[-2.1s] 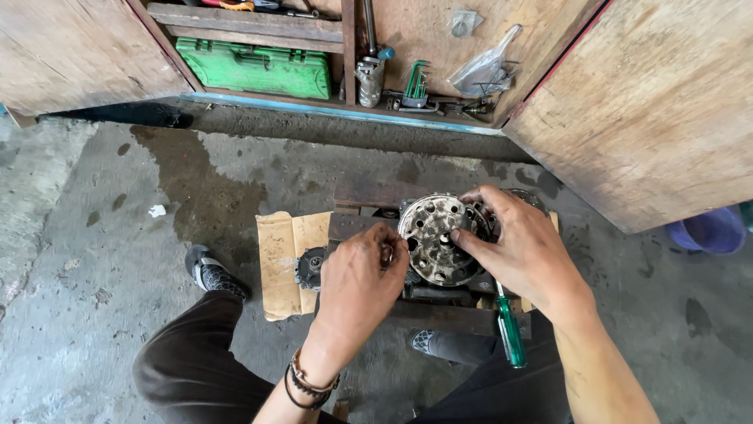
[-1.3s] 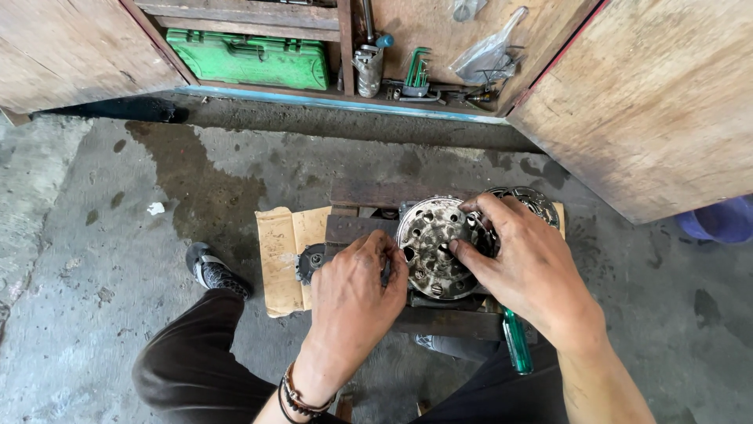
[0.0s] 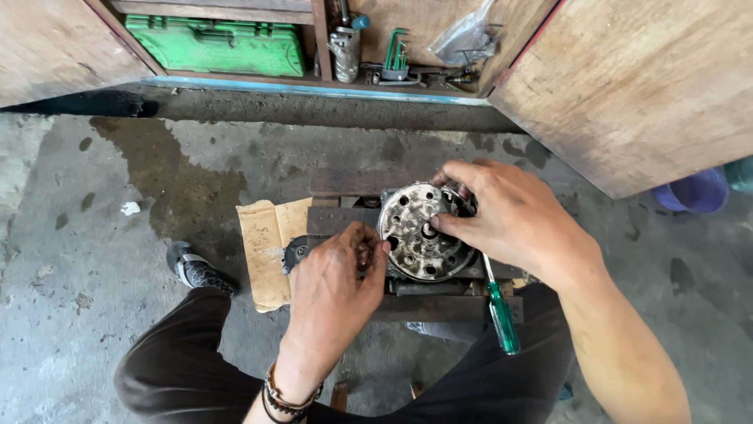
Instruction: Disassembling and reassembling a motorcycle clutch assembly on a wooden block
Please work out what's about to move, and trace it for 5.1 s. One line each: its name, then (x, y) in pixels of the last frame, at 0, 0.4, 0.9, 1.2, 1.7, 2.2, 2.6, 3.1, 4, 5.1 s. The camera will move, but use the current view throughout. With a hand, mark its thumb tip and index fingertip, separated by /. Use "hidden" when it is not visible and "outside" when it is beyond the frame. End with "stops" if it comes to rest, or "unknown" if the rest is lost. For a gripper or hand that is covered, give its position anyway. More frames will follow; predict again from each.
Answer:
silver perforated round plate: (427, 232) (426, 232) (425, 231) (424, 233) (425, 237) (425, 238) (421, 236) (442, 236) (418, 241) (418, 249)
left hand: (377, 248)/(369, 254) (379, 248)/(369, 254) (378, 247)/(368, 254) (412, 260)/(370, 254) (413, 264)/(370, 258) (417, 266)/(370, 259) (412, 261)/(357, 247) (473, 274)/(452, 184) (420, 282)/(402, 207) (417, 290)/(382, 227)
right hand: (444, 226)/(449, 176) (441, 225)/(436, 185) (441, 226)/(439, 179) (434, 229)/(434, 185) (467, 224)/(451, 198) (470, 226)/(461, 212) (465, 223)/(457, 208) (472, 248)/(465, 221) (464, 259)/(463, 228) (465, 262)/(458, 230)

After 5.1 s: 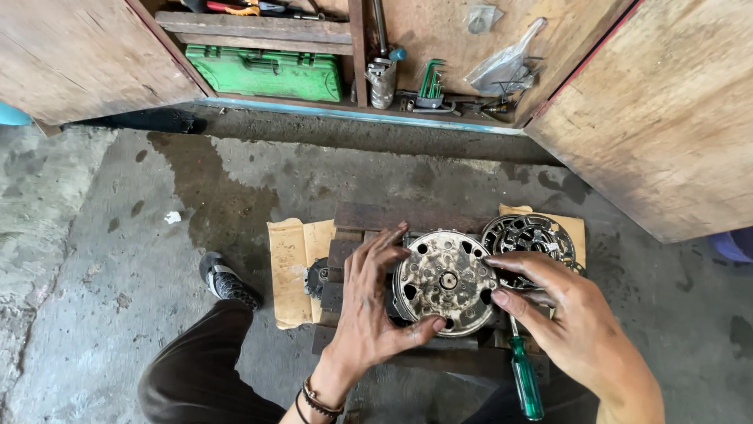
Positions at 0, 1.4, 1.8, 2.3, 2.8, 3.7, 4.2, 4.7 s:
thin black perforated gasket: (528, 245) (555, 233) (537, 243) (484, 258) (474, 263) (468, 269) stops
left hand: (444, 324)/(412, 257) (439, 289)/(419, 235) (436, 301)/(408, 230) (432, 311)/(413, 254) (437, 312)/(425, 270) (416, 307)/(413, 279) (416, 303)/(410, 273) (416, 301)/(411, 270)
right hand: (495, 299)/(489, 265) (601, 253)/(599, 249) (590, 267)/(586, 257) (533, 276)/(533, 268) (522, 284)/(523, 268) (519, 266)/(513, 248) (520, 273)/(516, 253) (517, 276)/(516, 259)

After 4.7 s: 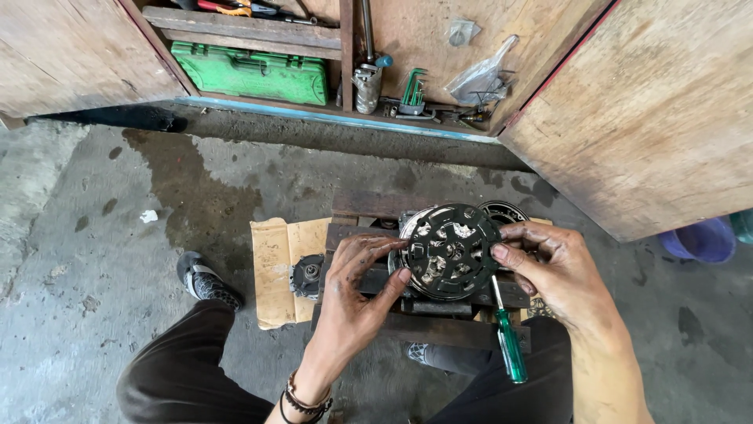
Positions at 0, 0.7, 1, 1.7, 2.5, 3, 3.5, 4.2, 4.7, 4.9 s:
thin black perforated gasket: (454, 251) (450, 244) (457, 246) (439, 237) (447, 238) (444, 235) (447, 238) (448, 241) (448, 245) (448, 249)
left hand: (410, 274)/(405, 246) (413, 270)/(408, 229) (417, 253)/(419, 221) (407, 234)/(407, 205) (410, 262)/(405, 234) (410, 245)/(415, 214) (436, 210)/(445, 196) (413, 227)/(416, 207) (413, 235)/(415, 217) (415, 238)/(413, 220)
right hand: (498, 255)/(497, 240) (491, 265)/(496, 261) (506, 245)/(497, 251) (484, 243)/(478, 235) (486, 247)/(485, 241) (485, 252)/(483, 257) (492, 227)/(487, 220) (486, 222)/(479, 217) (485, 229)/(479, 224) (486, 231)/(480, 225)

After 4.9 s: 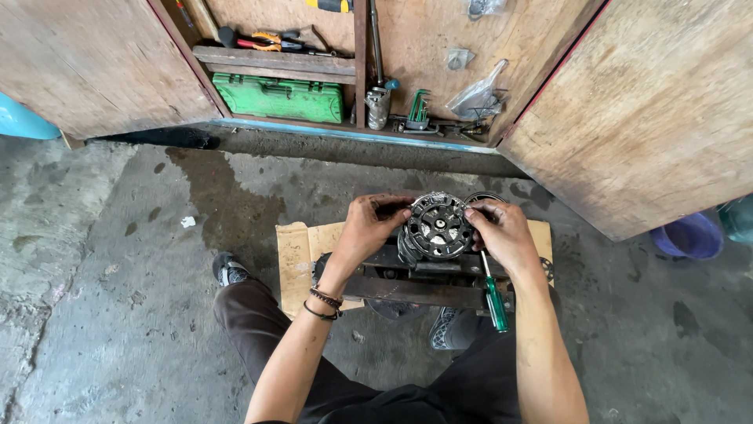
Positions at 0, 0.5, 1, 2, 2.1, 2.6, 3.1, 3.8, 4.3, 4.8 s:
left hand: (413, 216)/(412, 204) (412, 215)/(414, 204) (410, 217)/(411, 204) (409, 216)/(405, 209) (408, 218)/(405, 210) (435, 240)/(428, 201) (432, 247)/(425, 205) stops
right hand: (469, 213)/(465, 210) (475, 211)/(469, 209) (473, 213)/(472, 204) (467, 213)/(467, 204) (467, 213)/(467, 205) (462, 235)/(465, 204) (480, 237)/(480, 209) (502, 220)/(509, 221) (501, 218)/(507, 219) (502, 216)/(508, 211)

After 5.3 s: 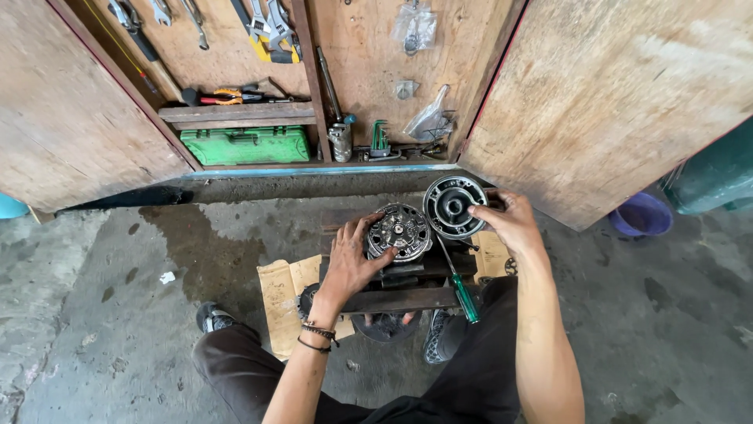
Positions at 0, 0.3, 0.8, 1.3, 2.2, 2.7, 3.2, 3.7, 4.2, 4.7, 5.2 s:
round metal housing cover: (455, 207) (461, 208) (452, 217) (436, 222) (444, 219) (440, 221) (425, 209) (398, 228) (393, 233) stops
left hand: (397, 252)/(383, 215) (397, 254)/(383, 217) (388, 240)/(380, 207) (403, 221)/(402, 192) (409, 214)/(412, 197) (399, 214)/(404, 200) (351, 226)/(353, 210) (344, 247)/(346, 230) (347, 250)/(350, 236) (362, 252)/(359, 232) (372, 260)/(368, 230)
right hand: (472, 209)/(483, 196) (473, 209)/(486, 194) (465, 217)/(476, 201) (454, 223)/(463, 203) (481, 240)/(449, 198) (461, 237)/(444, 171) (428, 250)/(416, 174) (409, 264)/(388, 198) (406, 268)/(386, 205) stops

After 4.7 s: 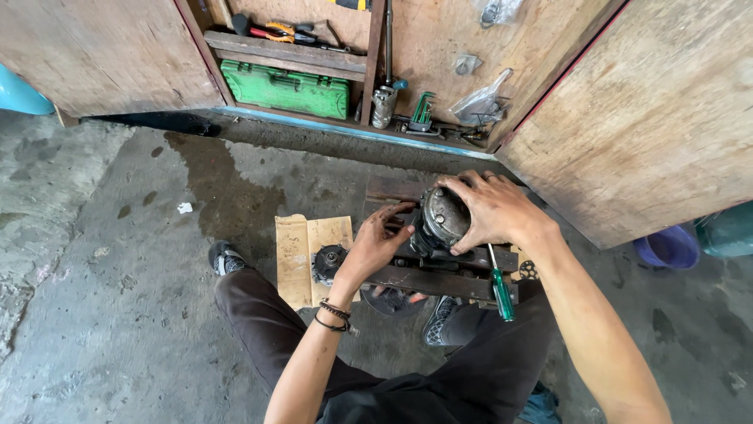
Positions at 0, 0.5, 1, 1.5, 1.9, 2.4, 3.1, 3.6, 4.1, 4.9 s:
round metal housing cover: (447, 216) (446, 216) (445, 216) (445, 217) (445, 216) (444, 216) (517, 182) (505, 197) (509, 202) (475, 236)
left hand: (416, 228)/(413, 206) (422, 238)/(423, 206) (422, 240)/(422, 207) (422, 245)/(422, 212) (423, 246)/(423, 212) (422, 245)/(422, 211) (419, 245)/(419, 211) (479, 269)/(488, 240) (510, 289)/(520, 251) (438, 263)/(419, 205)
right hand: (454, 255)/(442, 182) (451, 256)/(444, 185) (453, 256)/(445, 185) (453, 255)/(446, 183) (449, 256)/(449, 183) (448, 256)/(449, 183) (547, 209)/(499, 140) (525, 222)/(477, 163) (523, 205)/(479, 171) (518, 220)/(468, 207)

